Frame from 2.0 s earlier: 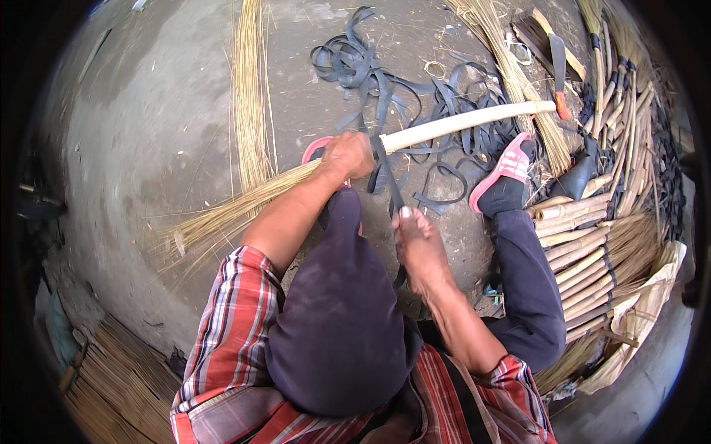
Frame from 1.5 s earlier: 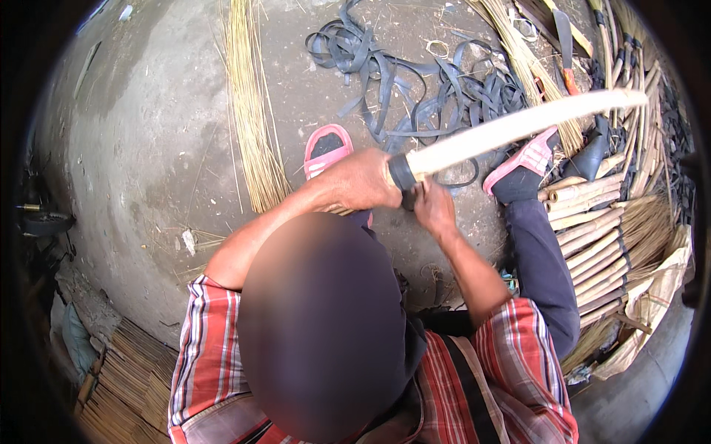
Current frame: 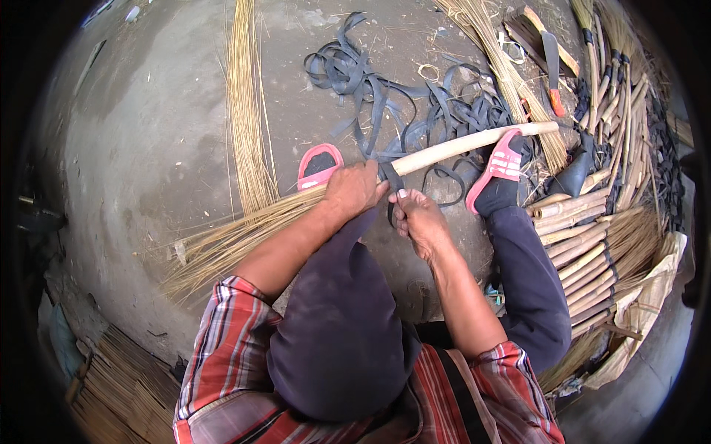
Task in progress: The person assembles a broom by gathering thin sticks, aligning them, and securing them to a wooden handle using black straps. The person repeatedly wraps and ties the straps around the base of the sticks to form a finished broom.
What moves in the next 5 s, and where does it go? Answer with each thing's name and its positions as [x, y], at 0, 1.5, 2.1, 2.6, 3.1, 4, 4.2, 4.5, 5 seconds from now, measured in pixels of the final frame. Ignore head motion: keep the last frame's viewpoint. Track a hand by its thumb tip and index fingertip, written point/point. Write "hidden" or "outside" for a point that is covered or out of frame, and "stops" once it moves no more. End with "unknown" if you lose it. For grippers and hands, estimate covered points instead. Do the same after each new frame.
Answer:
black rubber strap: [394, 183] [397, 203] [386, 187] [385, 180] [386, 181] [383, 174] stops
left hand: [384, 188]/[365, 171] [384, 177]/[363, 166] [392, 179]/[387, 191] [386, 190]/[373, 166] [389, 189]/[373, 171] [387, 181]/[366, 170] [390, 187]/[371, 173] [393, 187]/[368, 171] [392, 166]/[385, 170]
right hand: [401, 189]/[394, 203] [413, 249]/[409, 266] [389, 185]/[385, 183] [395, 157]/[384, 141] [392, 175]/[403, 182] [386, 192]/[395, 191] [389, 192]/[399, 190] [395, 191]/[406, 186] [410, 188]/[415, 186]

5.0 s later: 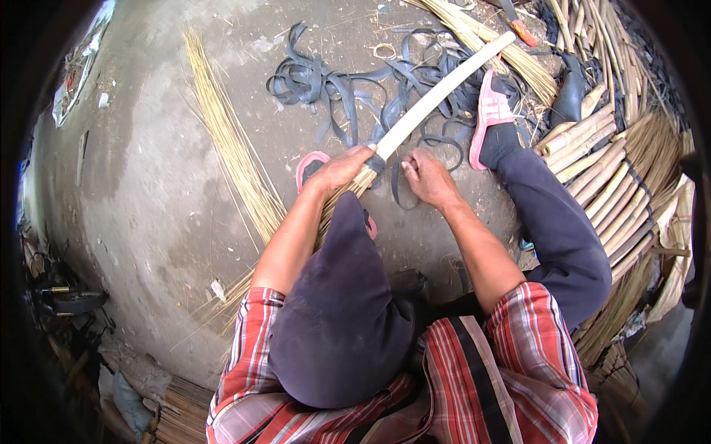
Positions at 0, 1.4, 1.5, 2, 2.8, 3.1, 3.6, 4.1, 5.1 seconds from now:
stick broom with wooden handle: [380, 155] [632, 154] [649, 187] [651, 222] hidden hidden hidden hidden hidden
black rubber strap: [375, 164] [638, 147] [655, 182] [659, 216] hidden hidden hidden hidden hidden
bundle of thin sticks: hidden hidden hidden hidden [233, 149] [233, 149] [234, 147] [215, 147] [227, 146]
left hand: [379, 152]/[378, 157] [452, 138]/[478, 91] [430, 128]/[450, 81] [390, 125]/[394, 88] [226, 182]/[217, 189] [250, 193]/[235, 205] [261, 197]/[253, 203] [247, 193]/[250, 203] [255, 190]/[256, 196]
right hand: [405, 166]/[410, 163] [538, 258]/[536, 261] [562, 262]/[560, 265] [567, 262]/[572, 261] [605, 199]/[599, 186] [621, 154]/[615, 131] [589, 156]/[580, 136] [572, 159]/[563, 144] [565, 163]/[554, 152]

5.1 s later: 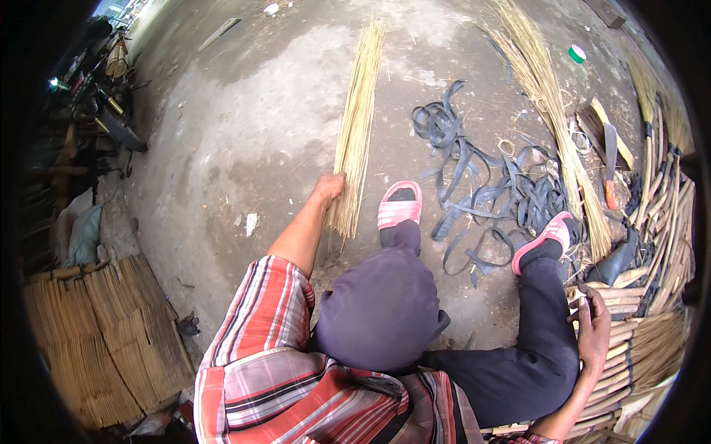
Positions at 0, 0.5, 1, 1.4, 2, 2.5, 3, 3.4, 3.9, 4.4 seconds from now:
bundle of thin sticks: [353, 128] [351, 127] [349, 117] [311, 102] [315, 132] [309, 125] [324, 132] [337, 130] [371, 62] [386, 62]
left hand: [346, 176]/[341, 181] [344, 183]/[333, 186] [338, 168]/[333, 176] [325, 170]/[325, 178] [334, 182]/[325, 188] [325, 174]/[320, 178] [349, 183]/[342, 193] [355, 186]/[354, 194] [423, 153]/[416, 135] [410, 111]/[404, 108]
right hand: [583, 300]/[579, 289] [578, 305]/[574, 294] [574, 300]/[569, 291] [574, 302]/[570, 293] [574, 302]/[568, 296] [576, 297]/[570, 291] [546, 252]/[549, 236] [441, 190]/[449, 183] [358, 86]/[365, 81] [378, 82]/[403, 58]

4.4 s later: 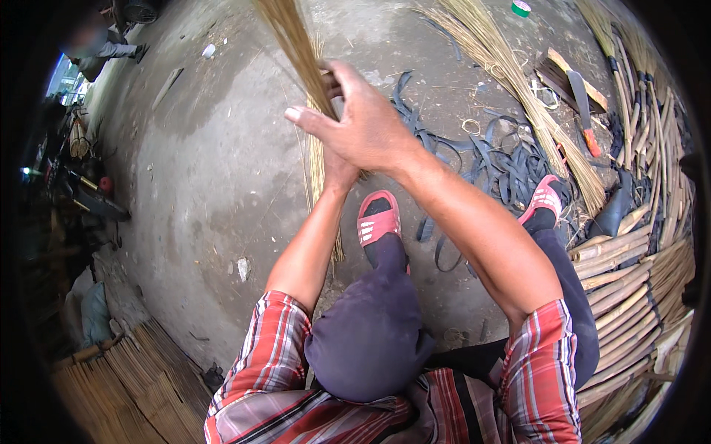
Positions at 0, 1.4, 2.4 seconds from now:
bundle of thin sticks: [314, 83] [603, 245] [515, 161]
bare wooden handle: hidden [591, 277] [605, 203]
left hand: [356, 124]/[351, 121] [542, 212]/[522, 215] [519, 78]/[495, 84]
right hand: [303, 114]/[325, 76] [561, 271]/[550, 285] [559, 340]/[567, 328]

